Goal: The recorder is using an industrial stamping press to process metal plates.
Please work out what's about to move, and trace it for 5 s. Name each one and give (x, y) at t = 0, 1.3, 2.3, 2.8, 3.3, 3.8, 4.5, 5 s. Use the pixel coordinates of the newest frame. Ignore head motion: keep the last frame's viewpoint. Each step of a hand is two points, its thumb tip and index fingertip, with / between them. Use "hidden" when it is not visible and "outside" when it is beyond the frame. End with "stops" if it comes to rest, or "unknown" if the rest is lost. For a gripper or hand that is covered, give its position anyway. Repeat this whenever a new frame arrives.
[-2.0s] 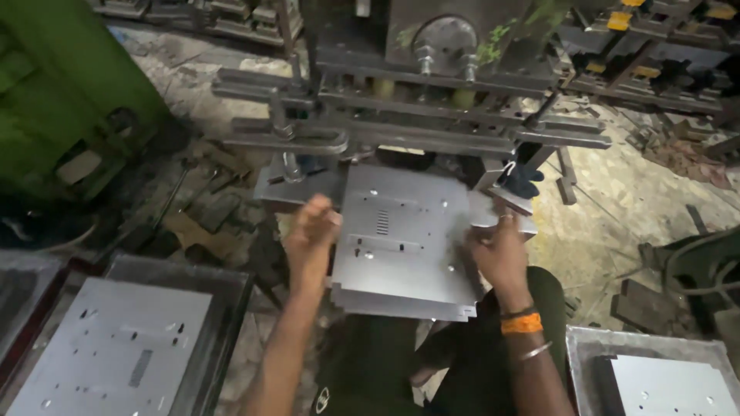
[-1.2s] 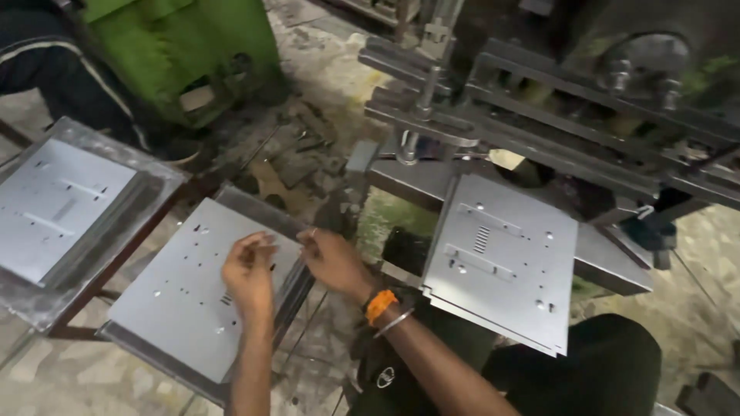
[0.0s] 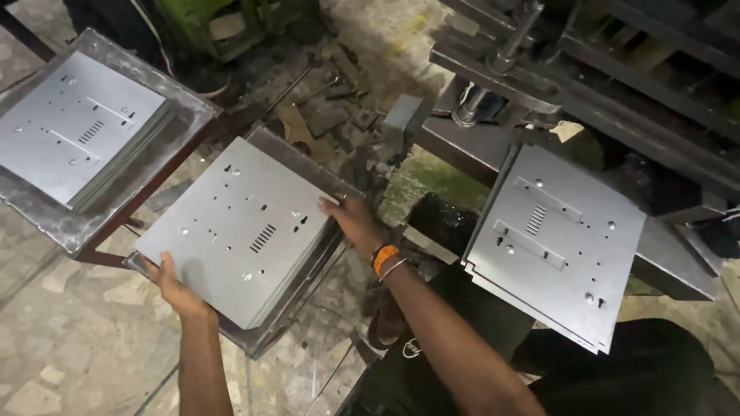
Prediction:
stack of perforated metal plates: (237, 233) (243, 240) (254, 228) (259, 220) (263, 216) (265, 224) (263, 216) (263, 216)
left hand: (166, 256)/(145, 242) (181, 287)/(163, 267) (224, 280)/(182, 271) (216, 264)/(184, 245) (221, 267)/(195, 255) (228, 271)/(194, 252) (202, 246)/(154, 232) (279, 145)/(240, 133)
right hand: (321, 201)/(319, 200) (312, 173)/(313, 174) (316, 182)/(330, 192) (331, 188)/(332, 195) (332, 178)/(330, 180) (337, 187)/(336, 192) (348, 219)/(361, 216) (337, 230)/(343, 221)

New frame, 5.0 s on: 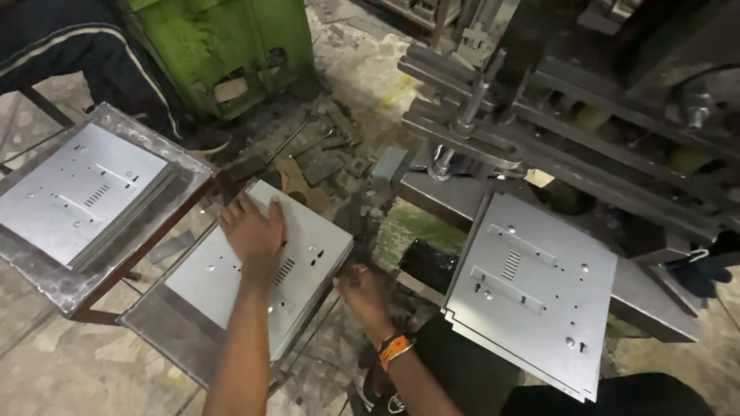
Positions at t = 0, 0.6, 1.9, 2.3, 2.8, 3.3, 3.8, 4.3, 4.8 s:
perforated metal plate: (261, 268) (261, 268) (266, 269) (303, 281) (518, 299) (601, 231) (582, 220) (581, 227) (577, 260)
left hand: (277, 199)/(239, 190) (292, 204)/(237, 190) (299, 214)/(250, 197) (316, 219)/(272, 206) (446, 276)/(443, 261) (545, 194)/(531, 198) (530, 180)/(519, 188) (533, 182)/(520, 190) (479, 186)/(523, 220)
right hand: (336, 277)/(341, 268) (319, 279)/(334, 250) (316, 279)/(320, 264) (334, 303)/(349, 298) (593, 324)/(585, 310) (677, 256)/(661, 239) (649, 243)/(642, 232) (651, 244)/(642, 244) (637, 259)/(654, 252)

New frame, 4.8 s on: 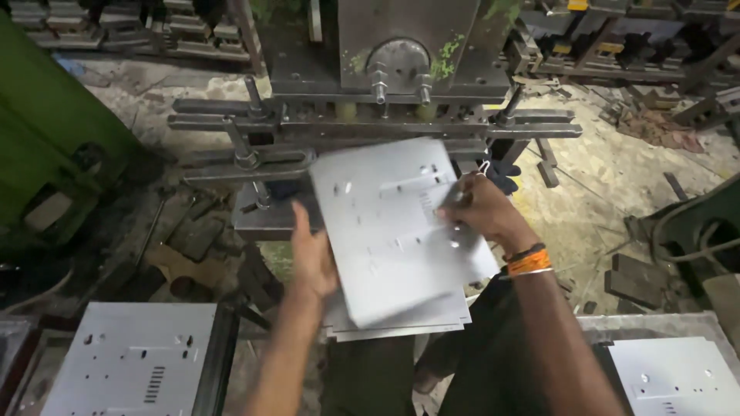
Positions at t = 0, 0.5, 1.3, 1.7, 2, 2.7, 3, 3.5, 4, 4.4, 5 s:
perforated metal plate: (399, 229) (417, 258) (388, 199) (386, 200) (385, 201) (360, 267) stops
perforated metal plate: (134, 365) (134, 365) (134, 365) (134, 365) (134, 365) (134, 365) (134, 365) (136, 390) (159, 384) (149, 381) (121, 390)
left hand: (295, 206)/(354, 213) (370, 276)/(375, 247) (329, 214)/(335, 193) (325, 209)/(332, 194) (321, 206)/(329, 195) (235, 239)/(239, 236) (142, 277)/(126, 280) (148, 316)/(90, 325) (140, 306)/(117, 329) (123, 292)/(90, 311) (165, 316)/(113, 315)
right hand: (438, 207)/(452, 193) (395, 258)/(402, 186) (445, 191)/(447, 200) (443, 188)/(443, 193) (442, 188)/(445, 201) (427, 228)/(445, 196) (281, 305)/(279, 288) (220, 365)/(222, 354) (223, 366)/(218, 362) (213, 368)/(211, 365) (231, 373)/(230, 356)

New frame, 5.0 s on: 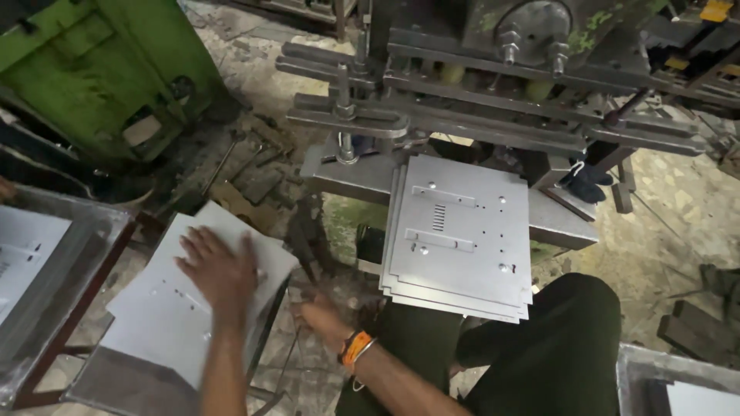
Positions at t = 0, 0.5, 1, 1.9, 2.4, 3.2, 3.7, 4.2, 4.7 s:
perforated metal plate: (202, 295) (240, 291) (234, 294) (218, 283) (244, 290) (496, 228) (508, 149) (502, 153) (520, 186)
left hand: (245, 240)/(201, 227) (239, 232)/(201, 226) (223, 213)/(199, 220) (209, 191)/(174, 195) (225, 194)/(211, 198) (427, 217)/(426, 213) (435, 150)/(434, 147) (425, 151)/(423, 147) (380, 163)/(430, 177)
right hand: (291, 306)/(292, 291) (293, 290)/(292, 295) (302, 272)/(296, 280) (298, 266)/(296, 274) (309, 283)/(311, 273) (544, 240)/(534, 224) (542, 162)/(532, 160) (531, 165)/(523, 168) (514, 194)/(527, 183)

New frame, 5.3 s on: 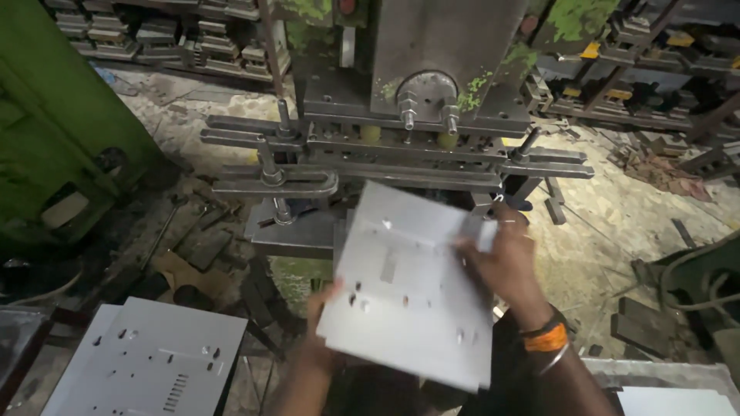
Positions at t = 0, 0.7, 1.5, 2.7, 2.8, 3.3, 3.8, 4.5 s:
perforated metal plate: (414, 287) (405, 224) (387, 337) stops
perforated metal plate: (157, 365) (157, 365) (157, 365) (381, 277) (397, 258) (404, 221) (403, 221) (402, 277)
left hand: (337, 283)/(373, 273) (347, 222)/(364, 215) (212, 264)/(219, 265) (332, 284)/(331, 264) (349, 263)/(346, 245) (356, 212)/(357, 211) (353, 214)/(354, 211) (306, 244)/(359, 240)
right hand: (455, 243)/(494, 206) (465, 220)/(462, 212) (469, 250)/(485, 227) (445, 269)/(440, 258) (459, 256)/(451, 246) (459, 215)/(460, 229) (457, 217)/(456, 227) (444, 255)/(452, 217)

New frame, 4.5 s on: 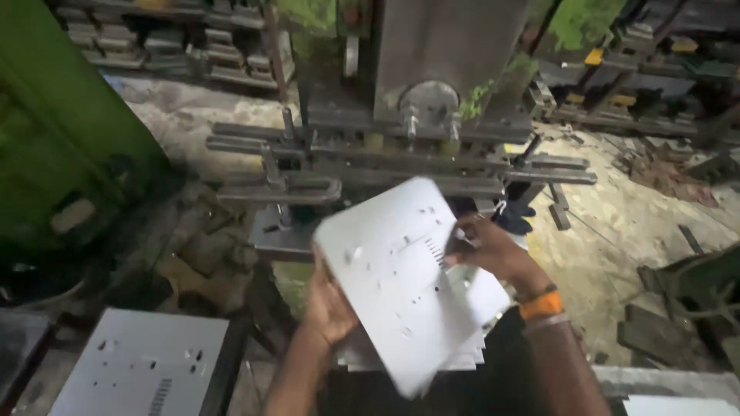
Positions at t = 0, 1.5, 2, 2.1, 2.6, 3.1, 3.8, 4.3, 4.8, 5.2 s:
perforated metal plate: (407, 283) (412, 227) (403, 260) (401, 286) stops
perforated metal plate: (139, 370) (139, 370) (139, 370) (139, 370) (139, 370) (139, 370) (118, 415) (175, 410) (388, 312) (420, 234)
left hand: (313, 250)/(364, 246) (360, 228)/(364, 215) (316, 238)/(317, 228) (283, 241)/(285, 233) (162, 349)/(116, 339) (151, 332)/(100, 328) (160, 315)/(110, 317) (171, 317)/(155, 316) (343, 302)/(347, 287) (376, 223)/(375, 229)
right hand: (449, 261)/(457, 223) (467, 223)/(470, 225) (462, 253)/(481, 227) (463, 259)/(481, 238) (253, 388)/(254, 365) (241, 397)/(238, 367) (221, 402)/(235, 360) (250, 380)/(252, 357) (461, 290)/(460, 267) (478, 223)/(468, 211)

